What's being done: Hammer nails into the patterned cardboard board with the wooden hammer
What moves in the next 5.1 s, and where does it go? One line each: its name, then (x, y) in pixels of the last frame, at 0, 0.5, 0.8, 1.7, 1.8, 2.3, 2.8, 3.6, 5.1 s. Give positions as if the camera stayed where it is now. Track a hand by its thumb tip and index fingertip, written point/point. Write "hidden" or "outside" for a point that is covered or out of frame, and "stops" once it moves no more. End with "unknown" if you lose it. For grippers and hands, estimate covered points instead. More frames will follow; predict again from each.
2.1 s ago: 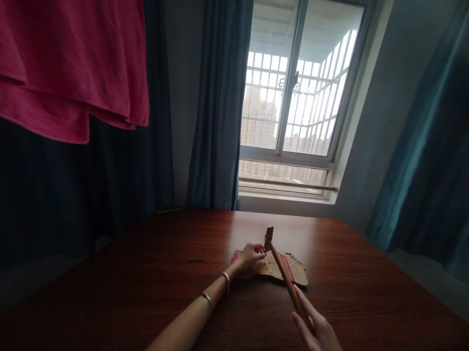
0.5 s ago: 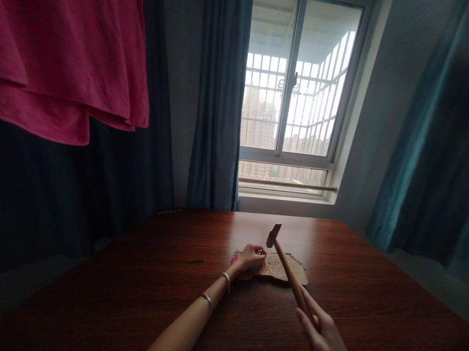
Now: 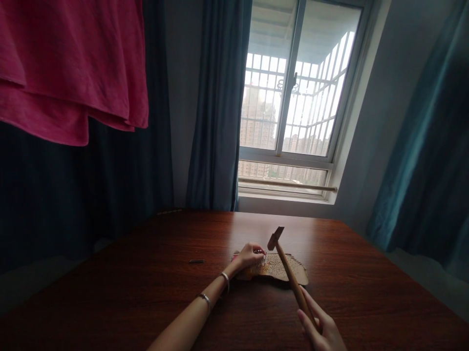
wooden-handled hammer: (291, 278) (288, 278) (285, 278) (288, 280) (289, 280) (308, 280) (327, 281) (327, 285) (330, 291)
left hand: (262, 255)/(265, 255) (263, 256)/(264, 256) (264, 256)/(264, 257) (263, 256)/(264, 257) (263, 256)/(264, 257) (253, 239)/(260, 239) (247, 237)/(252, 236) (245, 245)/(251, 241) (246, 245)/(251, 242)
right hand: (300, 310)/(298, 289) (298, 310)/(295, 288) (294, 311)/(291, 286) (298, 313)/(296, 289) (299, 315)/(294, 290) (315, 305)/(315, 291) (334, 307)/(333, 296) (342, 317)/(339, 307) (279, 257)/(277, 257)

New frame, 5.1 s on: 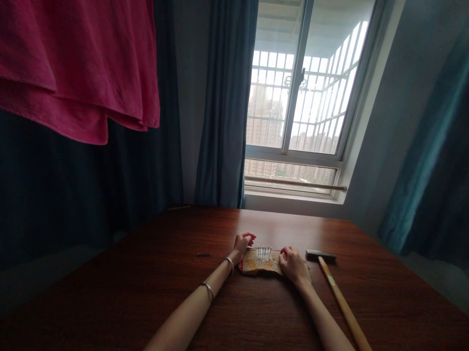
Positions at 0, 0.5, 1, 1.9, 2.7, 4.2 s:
small metal nail: (204, 254) (204, 254) hidden hidden (203, 251) (268, 246)
left hand: (251, 241)/(256, 239) (224, 239)/(214, 248) (212, 251)/(206, 254) (205, 252)/(205, 251) (202, 253)/(197, 254) (268, 249)/(267, 250)
right hand: (284, 254)/(282, 254) (283, 254)/(282, 254) (284, 254)/(283, 254) (284, 254)/(282, 254) (284, 254)/(283, 254) (273, 250)/(268, 246)

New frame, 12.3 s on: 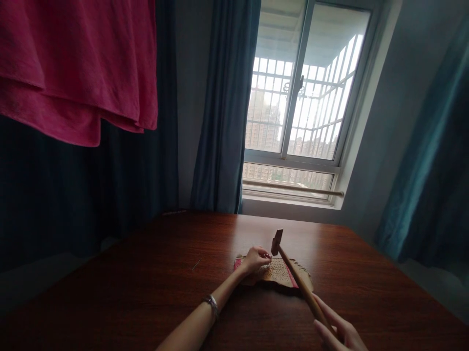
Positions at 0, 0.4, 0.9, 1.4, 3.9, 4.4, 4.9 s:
wooden-handled hammer: (300, 283) (301, 279) (299, 278) (297, 280) hidden hidden (338, 297)
left hand: (270, 260)/(271, 260) (270, 260)/(271, 260) (270, 260)/(270, 260) (270, 260)/(270, 260) (255, 237)/(265, 250) stops

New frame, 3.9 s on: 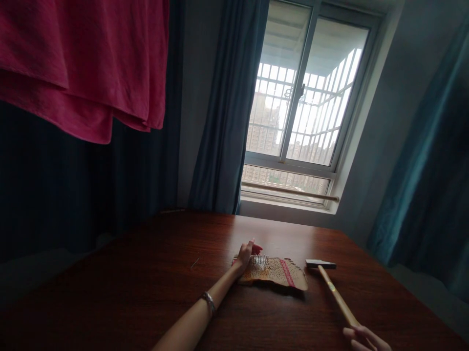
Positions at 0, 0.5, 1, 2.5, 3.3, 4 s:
small metal nail: (195, 262) (195, 262) (195, 262) hidden hidden (259, 256)
left hand: (253, 237)/(262, 250) (253, 238)/(260, 249) (253, 238)/(261, 249) (218, 245)/(216, 249) (193, 265)/(193, 264) (258, 259)/(256, 261)

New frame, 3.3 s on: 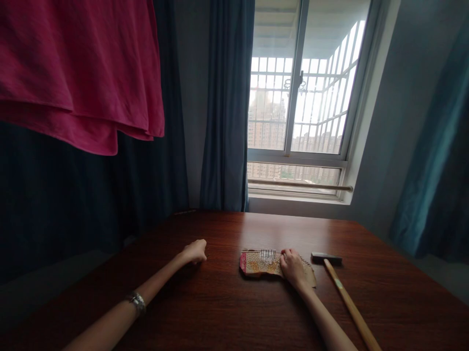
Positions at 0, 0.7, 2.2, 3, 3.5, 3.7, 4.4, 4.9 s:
small metal nail: hidden (262, 249) (279, 253) (276, 253) stops
left hand: (202, 260)/(202, 259) (261, 252)/(260, 255) (264, 237)/(268, 237) (274, 242)/(275, 245) (277, 256)/(279, 251) stops
right hand: (283, 256)/(281, 254) (271, 254)/(267, 254) (280, 250)/(277, 250) (279, 252)/(275, 252) (279, 255)/(275, 255) stops

